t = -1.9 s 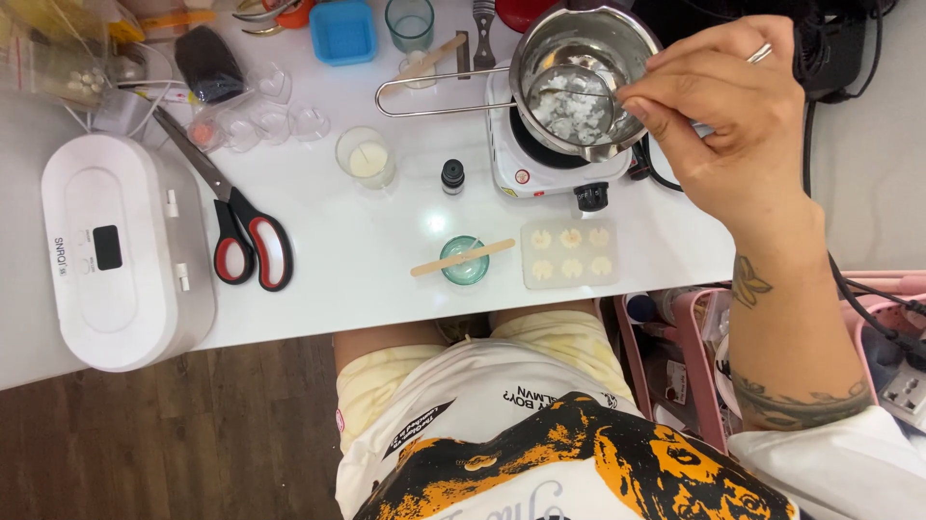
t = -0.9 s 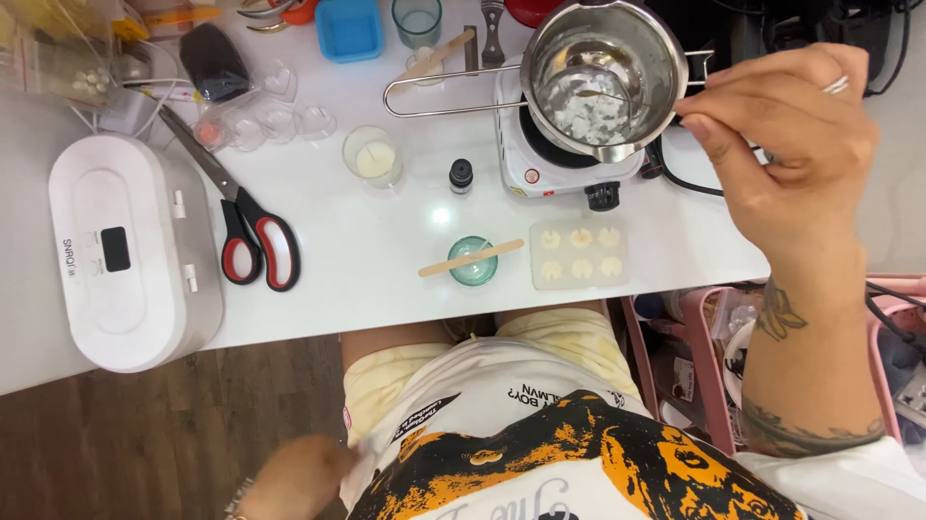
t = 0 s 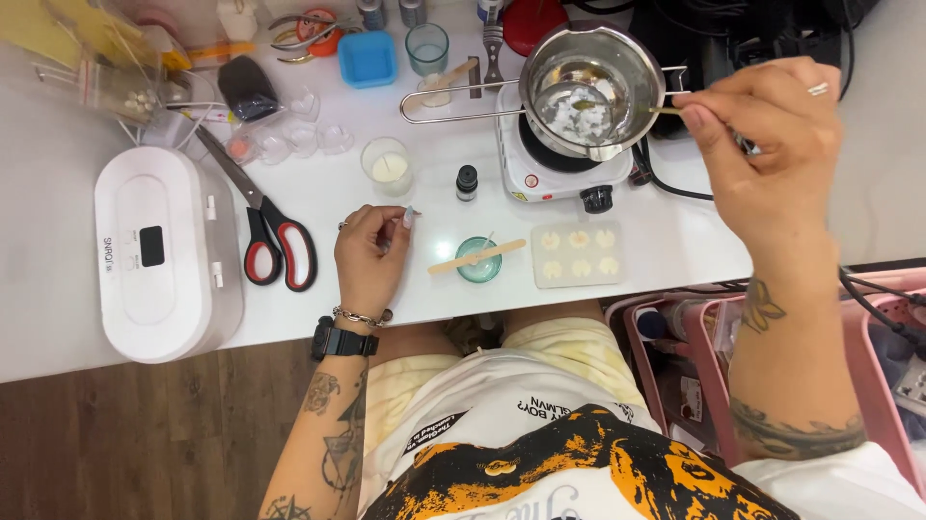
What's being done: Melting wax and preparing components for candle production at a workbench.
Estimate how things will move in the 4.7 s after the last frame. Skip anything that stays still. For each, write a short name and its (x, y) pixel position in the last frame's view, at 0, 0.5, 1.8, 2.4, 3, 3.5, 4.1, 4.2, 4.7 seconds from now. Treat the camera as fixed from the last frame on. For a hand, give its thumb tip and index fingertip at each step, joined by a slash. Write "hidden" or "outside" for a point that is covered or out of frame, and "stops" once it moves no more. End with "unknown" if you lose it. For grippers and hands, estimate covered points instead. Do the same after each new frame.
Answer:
long gold stirring spoon: (645, 110) (615, 113) (633, 113) (660, 87) (602, 120) (634, 86) (628, 129) (624, 134) (646, 90)
right hand: (697, 129)/(685, 119) (652, 122)/(650, 121) (699, 133)/(683, 117) (724, 119)/(724, 114) (656, 123)/(660, 122) (689, 109)/(691, 103) (684, 130)/(691, 129) (680, 132)/(690, 130) (711, 113)/(714, 106)

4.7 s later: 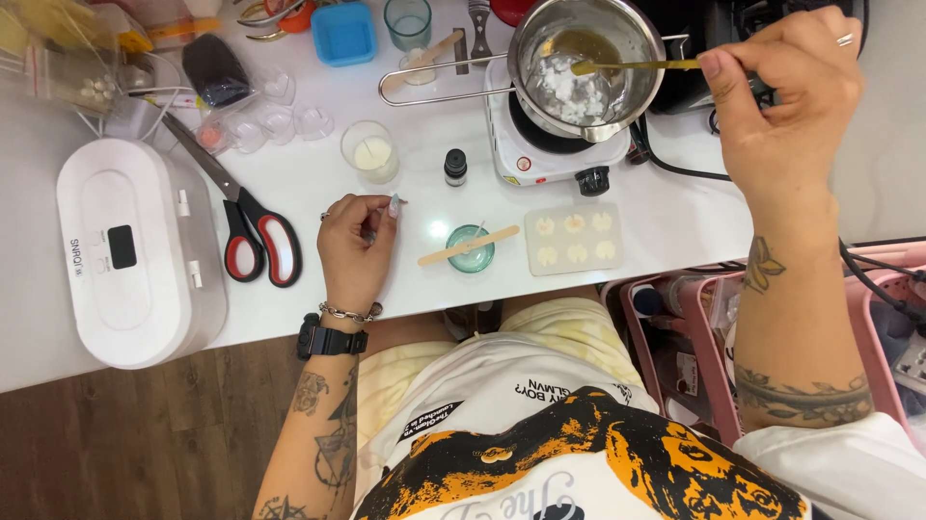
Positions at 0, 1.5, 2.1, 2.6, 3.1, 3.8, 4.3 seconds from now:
long gold stirring spoon: (648, 65) (597, 67) (604, 63) (617, 79) (609, 71) (618, 94) (619, 89)
right hand: (719, 89)/(723, 82) (667, 88)/(669, 87) (682, 88)/(680, 86) (690, 105)/(688, 99) (677, 98)/(674, 93) (694, 116)/(694, 109) (691, 116)/(691, 111)

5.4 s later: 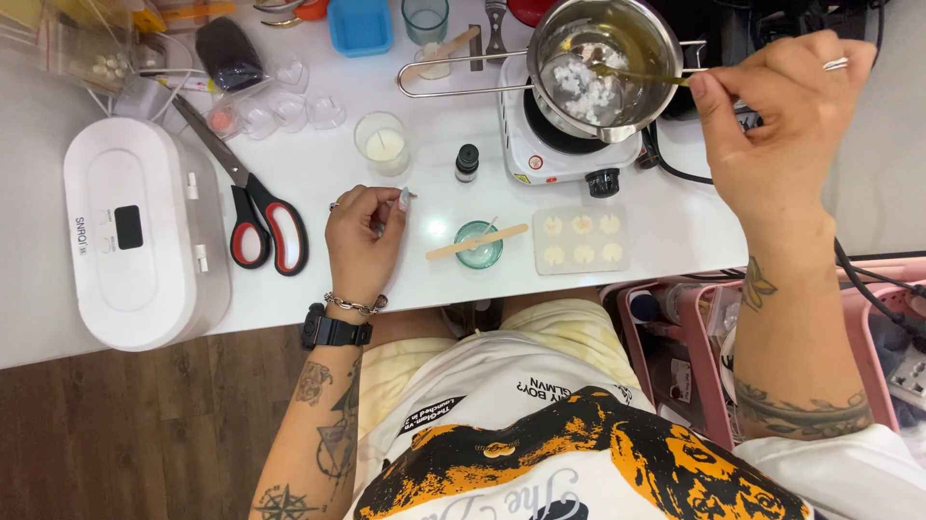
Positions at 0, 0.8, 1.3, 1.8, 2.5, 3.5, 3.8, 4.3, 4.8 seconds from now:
long gold stirring spoon: (651, 77) (634, 72) (648, 75) (642, 93) (648, 102) (647, 95) (646, 104) (646, 94) (649, 96)
right hand: (719, 108)/(719, 106) (699, 94)/(698, 88) (715, 99)/(722, 93) (710, 116)/(709, 108) (696, 135)/(685, 107) (706, 135)/(702, 110) (705, 122)/(711, 110) (702, 126)/(701, 112) (718, 130)/(713, 121)

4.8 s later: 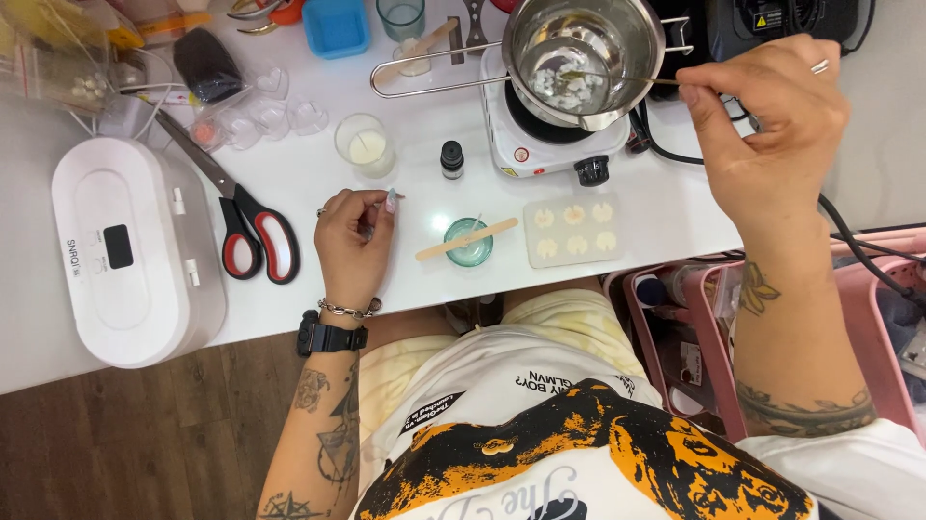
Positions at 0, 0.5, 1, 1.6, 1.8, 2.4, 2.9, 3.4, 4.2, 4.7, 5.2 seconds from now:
long gold stirring spoon: (634, 79) (646, 86) (622, 88) (623, 97) (605, 67) (640, 92) (614, 96) (615, 73) (619, 69) (623, 95) (616, 76)
right hand: (707, 111)/(700, 102) (707, 86)/(704, 79) (691, 101)/(698, 97) (688, 105)/(690, 92) (682, 96)/(681, 88) (699, 101)/(711, 90) (702, 106)/(699, 95) (690, 100)/(693, 91) (707, 98)/(705, 88) (699, 101)/(704, 96) (693, 95)/(705, 91)

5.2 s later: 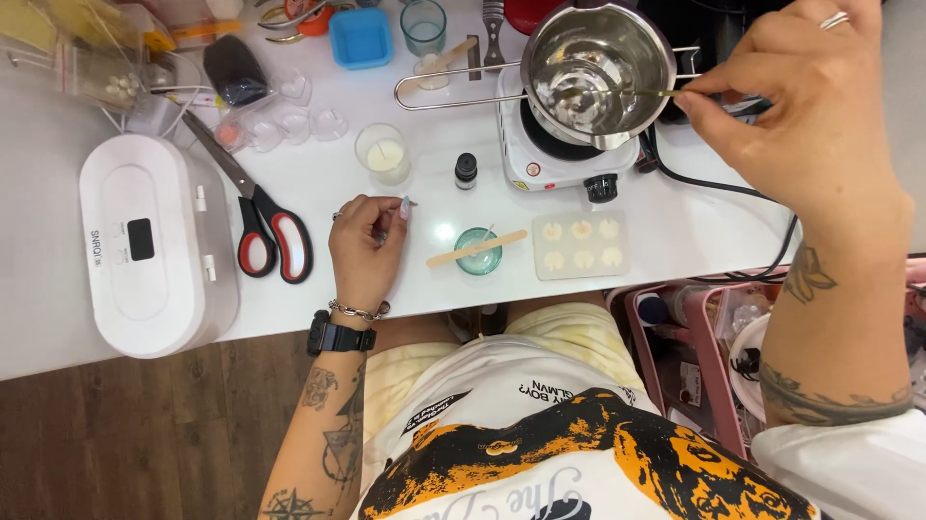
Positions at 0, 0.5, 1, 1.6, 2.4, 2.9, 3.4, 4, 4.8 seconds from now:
long gold stirring spoon: (631, 92) (633, 113) (629, 87) (615, 101) (649, 101) (625, 115) (612, 97) (645, 104) (635, 90)

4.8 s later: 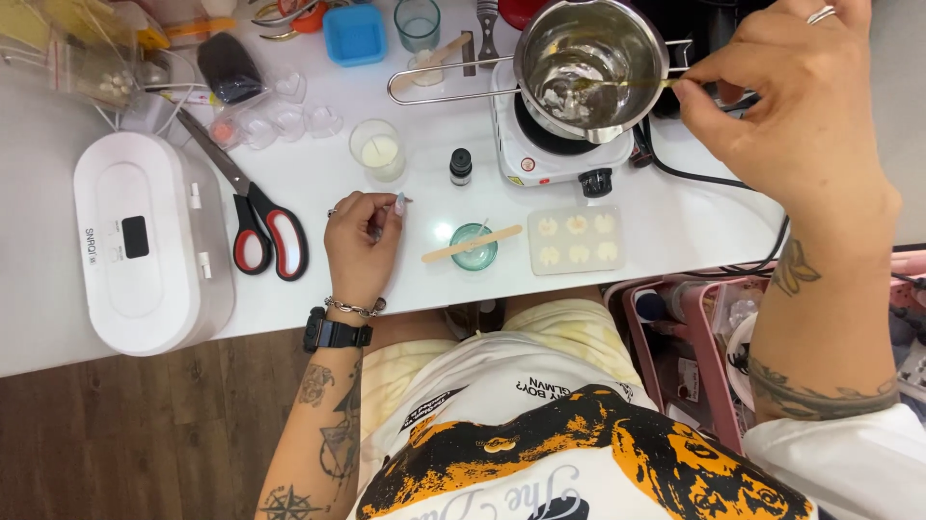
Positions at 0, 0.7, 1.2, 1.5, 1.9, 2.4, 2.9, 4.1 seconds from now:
long gold stirring spoon: (634, 84) (640, 94) (609, 89) (612, 98) (612, 84) (638, 107) (703, 81) (683, 124)
left hand: (399, 209)/(397, 206) (399, 211)/(398, 207) (400, 210)/(397, 205) (399, 211)/(397, 205) (398, 211)/(397, 206) (398, 211)/(396, 207) (398, 212)/(395, 208) (607, 198)/(580, 200)
right hand: (708, 102)/(717, 104) (704, 104)/(710, 108) (700, 108)/(702, 110) (699, 110)/(702, 114) (694, 105)/(698, 111) (706, 112)/(713, 119) (769, 133)/(769, 129) (747, 157)/(752, 157)

